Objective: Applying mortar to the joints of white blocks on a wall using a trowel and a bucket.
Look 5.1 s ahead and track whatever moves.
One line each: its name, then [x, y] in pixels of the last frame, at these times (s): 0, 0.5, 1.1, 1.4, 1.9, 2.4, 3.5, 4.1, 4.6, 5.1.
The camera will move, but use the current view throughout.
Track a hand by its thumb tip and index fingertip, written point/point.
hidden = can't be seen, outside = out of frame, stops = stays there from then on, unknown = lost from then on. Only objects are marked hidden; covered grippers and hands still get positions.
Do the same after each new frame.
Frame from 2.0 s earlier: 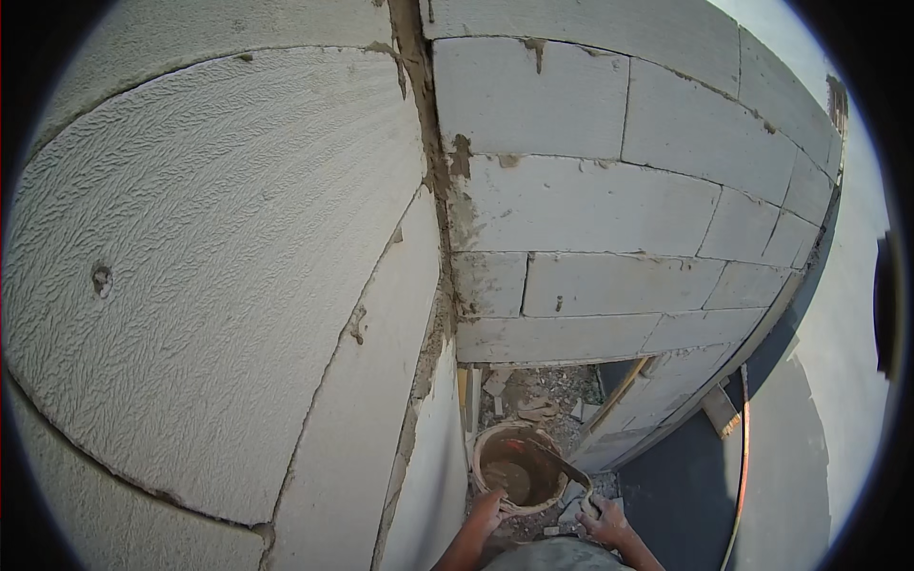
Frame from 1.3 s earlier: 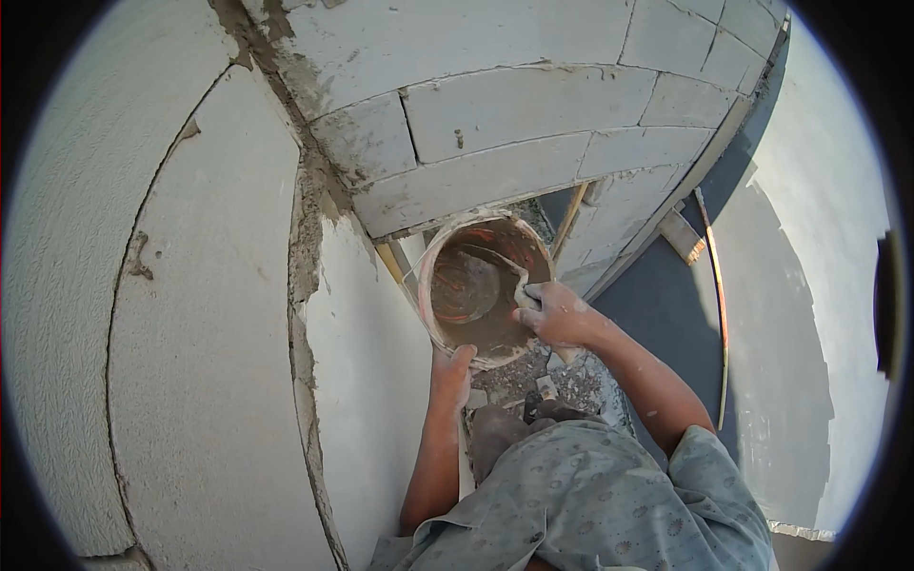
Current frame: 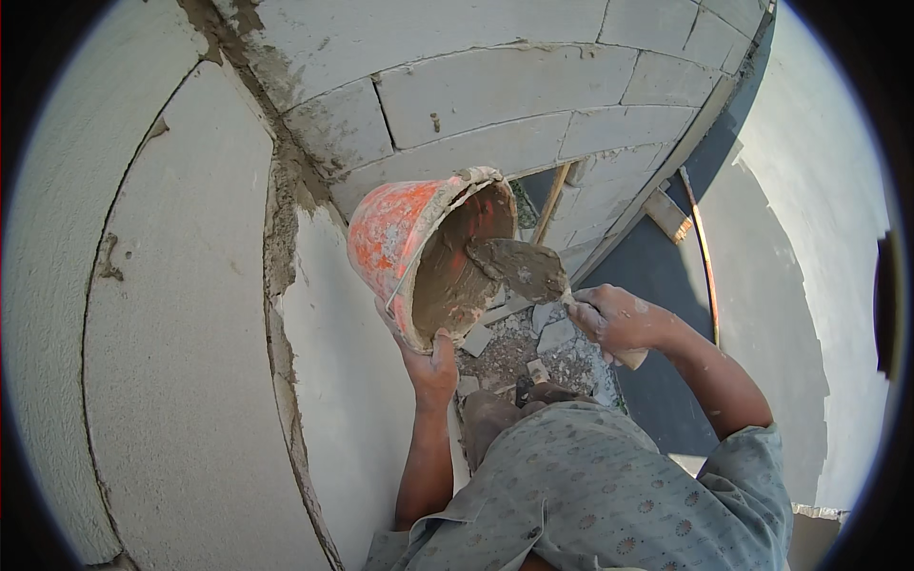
orange mortar bucket: [428, 254] [449, 251] [491, 266] [483, 268] [478, 267] [489, 255] [480, 362] [502, 368] stops
wooden-handled pointed trowel: [547, 283] [570, 239] [522, 356] [506, 348] [503, 366] [483, 301] [606, 338] [503, 323] [540, 315] [556, 331]
left hand: [442, 335]/[391, 298] [458, 333]/[414, 297] [475, 343]/[442, 300] [427, 334]/[427, 302] [439, 335]/[437, 307] [470, 333]/[447, 310] [432, 350]/[425, 357] [469, 337]/[459, 337] [483, 341]/[470, 334] [485, 351]/[471, 343]
right hand: [574, 313]/[587, 329] [598, 291]/[605, 280] [552, 355]/[552, 380] [532, 358]/[541, 381] [524, 365]/[530, 397] [541, 306]/[513, 327] [639, 367]/[630, 346] [540, 331]/[529, 320] [577, 343]/[574, 332] [588, 359]/[587, 351]

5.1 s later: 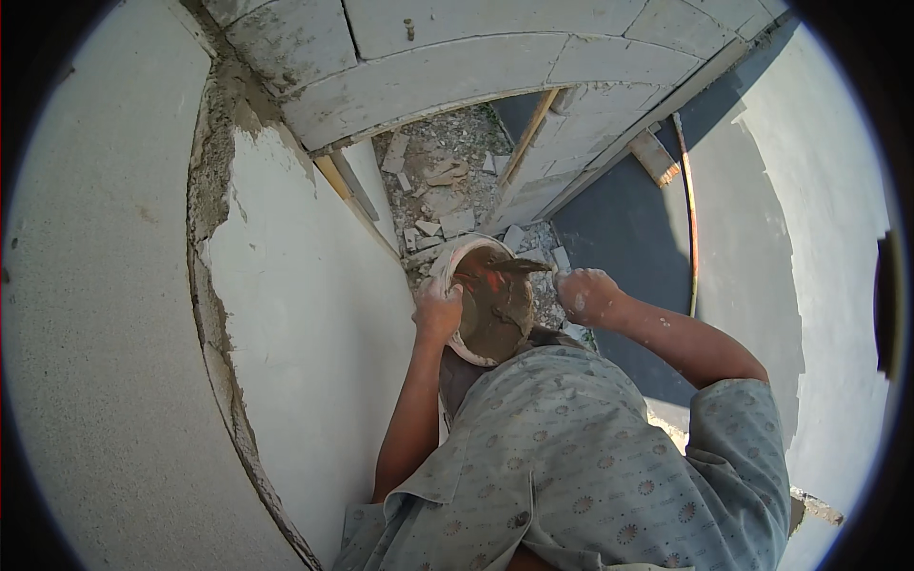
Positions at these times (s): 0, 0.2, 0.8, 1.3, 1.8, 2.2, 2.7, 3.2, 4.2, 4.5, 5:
orange mortar bucket: [478, 300] [478, 300] [467, 264] [463, 217] [438, 225] [413, 225] [410, 230] [400, 208] [416, 226] stops
wooden-handled pointed trowel: [537, 267] [537, 265] [523, 293] [475, 295] [515, 262] [602, 260] [589, 288] [576, 198] hidden hidden hidden
left hand: [457, 286]/[441, 277] [458, 295]/[446, 272] [449, 290]/[442, 251] [437, 273]/[394, 231] [382, 249]/[387, 230] [365, 255]/[369, 240] [366, 261]/[369, 242] [367, 243]/[337, 218] [392, 249]/[360, 226] stops
right hand: [571, 301]/[570, 292] [567, 299]/[566, 290] [545, 305]/[551, 306] [505, 287]/[504, 320] [558, 298]/[550, 264] [614, 315]/[608, 296] [600, 315]/[600, 322] [605, 277]/[605, 248] unknown

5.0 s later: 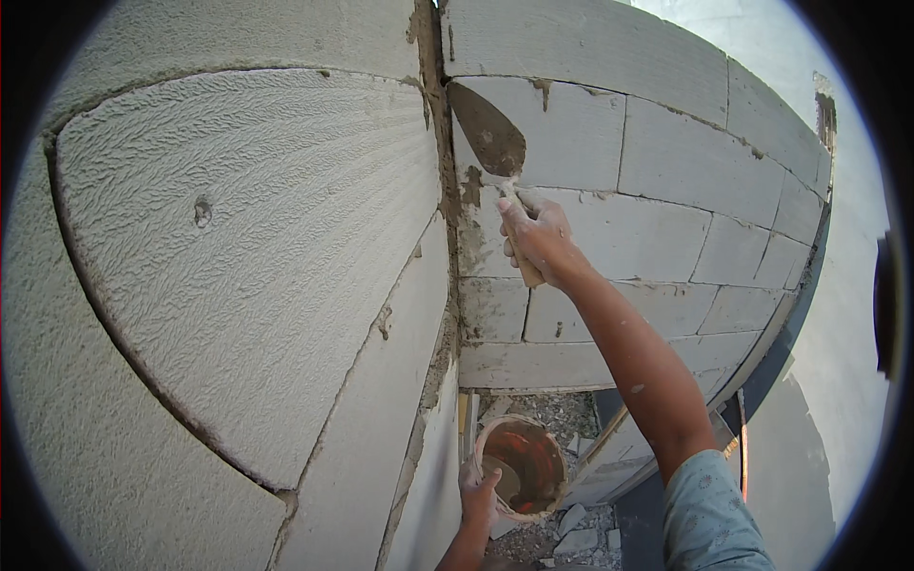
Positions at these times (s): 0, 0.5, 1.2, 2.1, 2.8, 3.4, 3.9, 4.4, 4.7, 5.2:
orange mortar bucket: [517, 467] [514, 469] [520, 477] [508, 473] [514, 473] [513, 471] [506, 459] [503, 474] [508, 476] [515, 407]
wooden-handled pointed trowel: [501, 160] [468, 162] [516, 180] [488, 124] [549, 119] [580, 71] [550, 207] [531, 102] [578, 71] [596, 460]
left hand: [497, 474]/[478, 452] [496, 476]/[477, 456] [502, 482]/[482, 461] [489, 480]/[470, 462] [498, 477]/[483, 457] [493, 476]/[478, 456] [485, 467]/[469, 448] [482, 483]/[466, 462] [487, 485]/[470, 463] [485, 430]/[468, 402]
right hand: [499, 201]/[501, 212] [443, 206]/[462, 201] [552, 237]/[546, 198] [545, 90]/[526, 101] [590, 153]/[591, 146] [601, 116]/[602, 124] [593, 247]/[586, 220] [576, 131]/[562, 114] [606, 120]/[608, 95] [618, 479]/[620, 499]

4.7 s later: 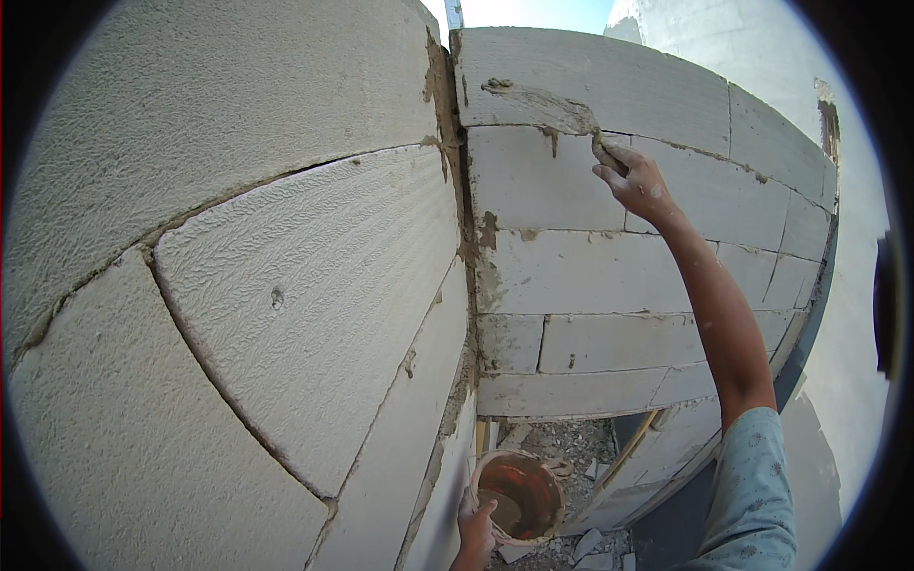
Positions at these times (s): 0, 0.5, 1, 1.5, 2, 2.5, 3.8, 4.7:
orange mortar bucket: [517, 497] [522, 433] [544, 448] [542, 432] [540, 445] [566, 473] [528, 465] [521, 462]
wooden-handled pointed trowel: [571, 118] [598, 481] [644, 509] [618, 478] [606, 486] [601, 479] [564, 98] [499, 27]
left hand: [497, 505]/[482, 486] [494, 453]/[479, 428] [513, 460]/[502, 433] [519, 459]/[502, 428] [530, 472]/[520, 447] [541, 482]/[533, 463] [497, 472]/[493, 457] [495, 474]/[488, 460]
right hand: [599, 165]/[600, 139] [619, 498]/[621, 516] [656, 543]/[654, 551] [641, 516]/[641, 493] [640, 515]/[637, 496] [632, 495]/[629, 478] [576, 150]/[591, 137] [525, 12]/[547, 21]

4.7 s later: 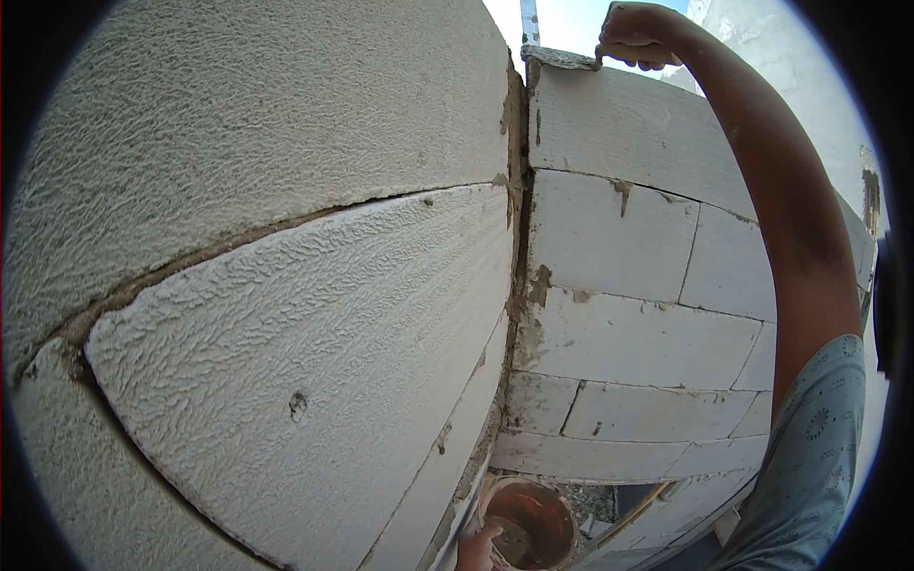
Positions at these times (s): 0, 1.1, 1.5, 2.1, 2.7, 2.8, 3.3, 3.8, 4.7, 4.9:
orange mortar bucket: [527, 524] [537, 537] [533, 553] [525, 548] [525, 550] [524, 549] [522, 546] [520, 543] [522, 533] [520, 540]
wooden-handled pointed trowel: [584, 60] [604, 548] [595, 560] outside outside outside outside outside [593, 561] [593, 567]
left hand: [498, 532]/[493, 517] [513, 543]/[509, 523] [510, 556]/[505, 534] [500, 552]/[494, 530] [503, 556]/[493, 528] [503, 554]/[494, 527] [500, 553]/[489, 527] [501, 550]/[492, 522] [514, 544]/[509, 522] [516, 548]/[512, 531]
right hand: [614, 49]/[635, 63] outside/[622, 567] outside outside outside outside outside outside outside outside

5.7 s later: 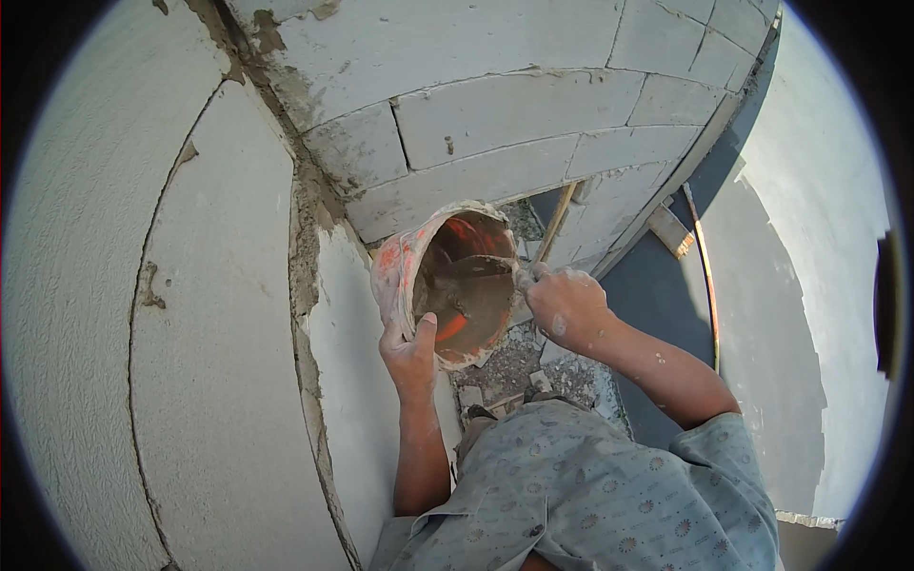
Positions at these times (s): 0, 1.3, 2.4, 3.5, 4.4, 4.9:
orange mortar bucket: [447, 283] [445, 255] [460, 281] [471, 288] stops
wooden-handled pointed trowel: [501, 266] outside hidden hidden hidden hidden
left hand: [429, 315]/[411, 285] [401, 287]/[404, 271] [428, 305]/[414, 282] [438, 309]/[430, 290] stops
right hand: [542, 301]/[534, 287] outside unknown

